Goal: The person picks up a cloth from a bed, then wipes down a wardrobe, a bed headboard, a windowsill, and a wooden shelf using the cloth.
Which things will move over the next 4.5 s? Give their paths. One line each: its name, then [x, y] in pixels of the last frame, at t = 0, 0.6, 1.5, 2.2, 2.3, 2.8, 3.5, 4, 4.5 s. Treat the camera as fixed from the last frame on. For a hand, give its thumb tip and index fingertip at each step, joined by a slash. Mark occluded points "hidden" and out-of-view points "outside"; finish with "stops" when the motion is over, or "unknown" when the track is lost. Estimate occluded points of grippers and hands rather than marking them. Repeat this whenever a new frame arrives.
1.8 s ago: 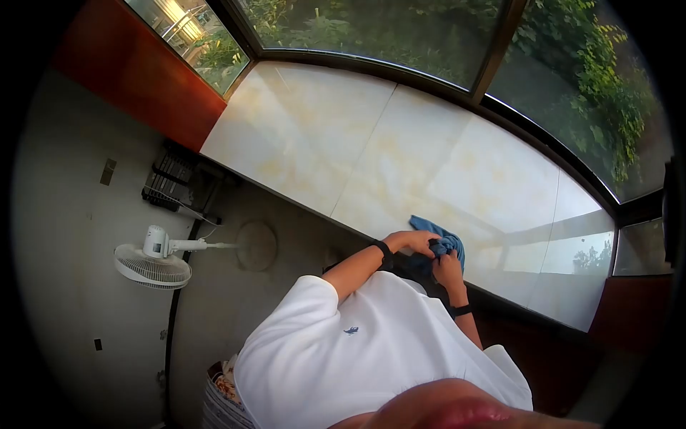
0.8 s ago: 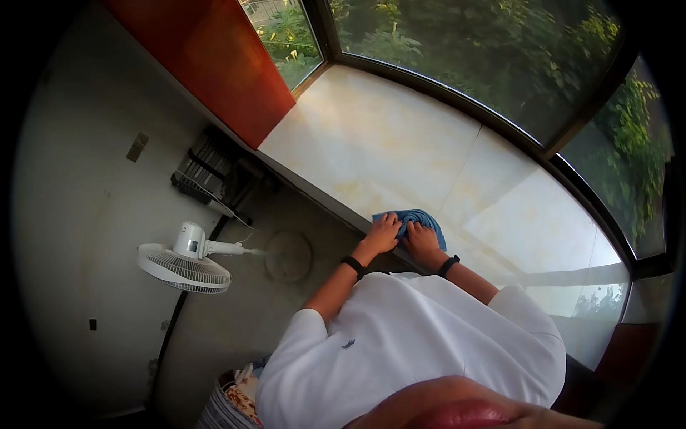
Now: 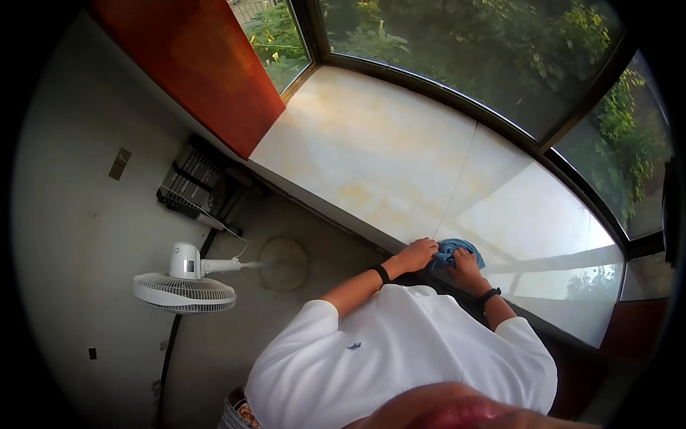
blue cloth: [453, 254] [416, 223] [405, 190] [314, 139] [320, 135] [336, 112] [338, 109] [303, 157] [300, 140]
left hand: [432, 258]/[436, 251] [397, 229]/[414, 209] [382, 188]/[399, 178] [303, 146]/[303, 129] [310, 139]/[312, 121] [329, 111]/[330, 96] [328, 124]/[321, 118] [293, 169]/[278, 154] [292, 144]/[288, 124]
right hand: [448, 266]/[454, 256] [417, 242]/[418, 226] [396, 214]/[408, 192] [309, 161]/[316, 146] [312, 154]/[319, 139] [329, 125]/[337, 113] [341, 116]/[342, 107] [295, 171]/[298, 165] [303, 156]/[301, 144]

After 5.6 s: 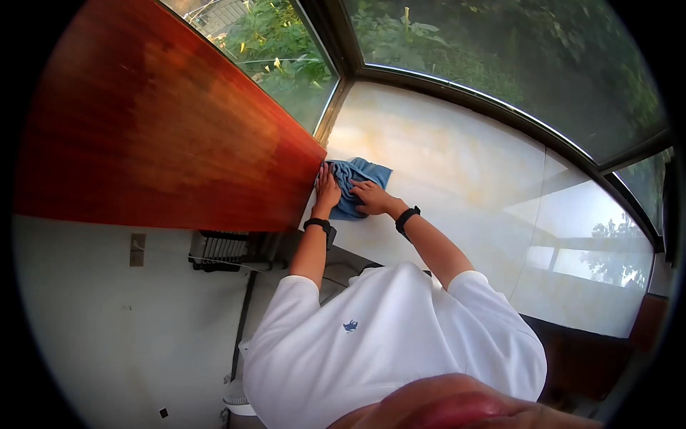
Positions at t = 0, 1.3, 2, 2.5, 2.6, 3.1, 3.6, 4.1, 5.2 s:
blue cloth: [353, 183] [496, 194] [462, 134] [385, 166] [366, 175] [435, 220] [440, 245] [449, 263] [521, 290]
left hand: [335, 176]/[330, 161] [502, 197]/[498, 178] [462, 139]/[446, 132] [376, 171]/[359, 164] [362, 184]/[345, 179] [440, 239]/[423, 218] [433, 257]/[435, 232] [436, 270]/[432, 241] [514, 284]/[526, 277]
right hand: [359, 208]/[350, 188] [520, 198]/[530, 191] [517, 198]/[527, 190] [516, 199]/[527, 191] [516, 199]/[528, 191] [481, 224]/[488, 198] [458, 269]/[454, 247] [457, 283]/[456, 259] [524, 301]/[529, 293]

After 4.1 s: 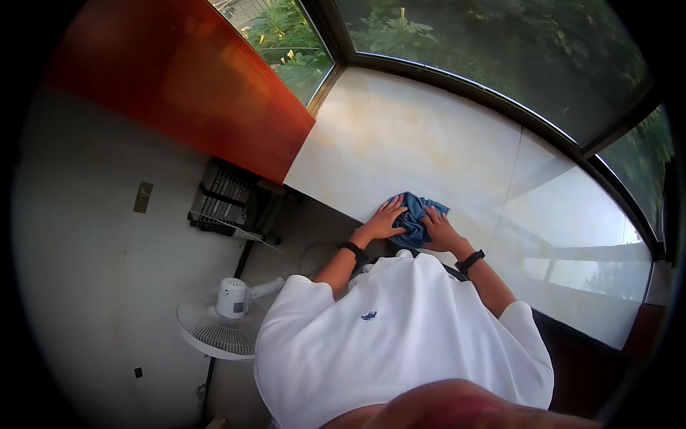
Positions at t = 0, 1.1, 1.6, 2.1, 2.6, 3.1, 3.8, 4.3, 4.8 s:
blue cloth: [413, 220] [488, 256] [437, 225] [358, 175] [354, 142] [363, 177] [377, 196] [412, 225] [486, 257]
left hand: [400, 227]/[398, 198] [482, 249]/[495, 245] [424, 234]/[439, 212] [363, 187]/[359, 153] [356, 146]/[360, 128] [364, 190]/[369, 160] [373, 220]/[384, 186] [408, 246]/[422, 213] [467, 270]/[497, 258]
right hand: [420, 241]/[419, 215] [491, 267]/[498, 260] [438, 233]/[450, 217] [363, 190]/[362, 171] [364, 149]/[358, 138] [368, 186]/[363, 173] [379, 218]/[382, 211] [417, 248]/[421, 239] [477, 277]/[480, 275]

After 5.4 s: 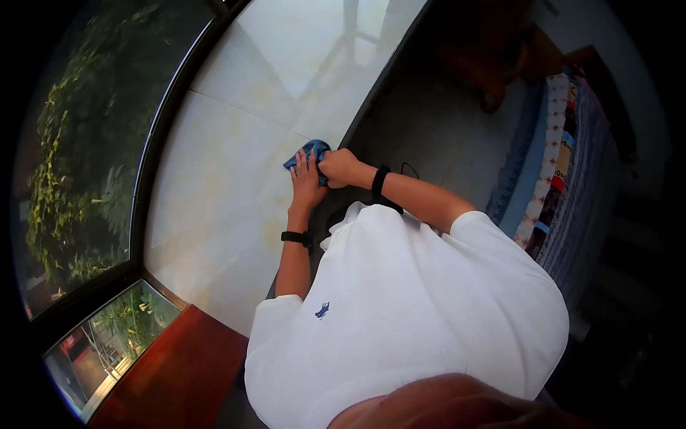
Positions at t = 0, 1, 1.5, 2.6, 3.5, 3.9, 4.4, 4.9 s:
blue cloth: [310, 161] [364, 56] [380, 31] [537, 102] [594, 135] [598, 100] [591, 75] [585, 51]
left hand: [321, 181]/[308, 149] [374, 72]/[366, 44] [377, 47]/[385, 16] [539, 94]/[539, 95] [599, 119]/[596, 121] [604, 86]/[603, 92] [590, 74]/[590, 73] [581, 38]/[581, 42]
right hand: [332, 177]/[329, 170] [390, 74]/[380, 69] [395, 46]/[386, 40] [537, 109]/[533, 103] [593, 140]/[588, 137] [594, 107]/[588, 104] [594, 71]/[589, 72] [590, 59]/[586, 58]

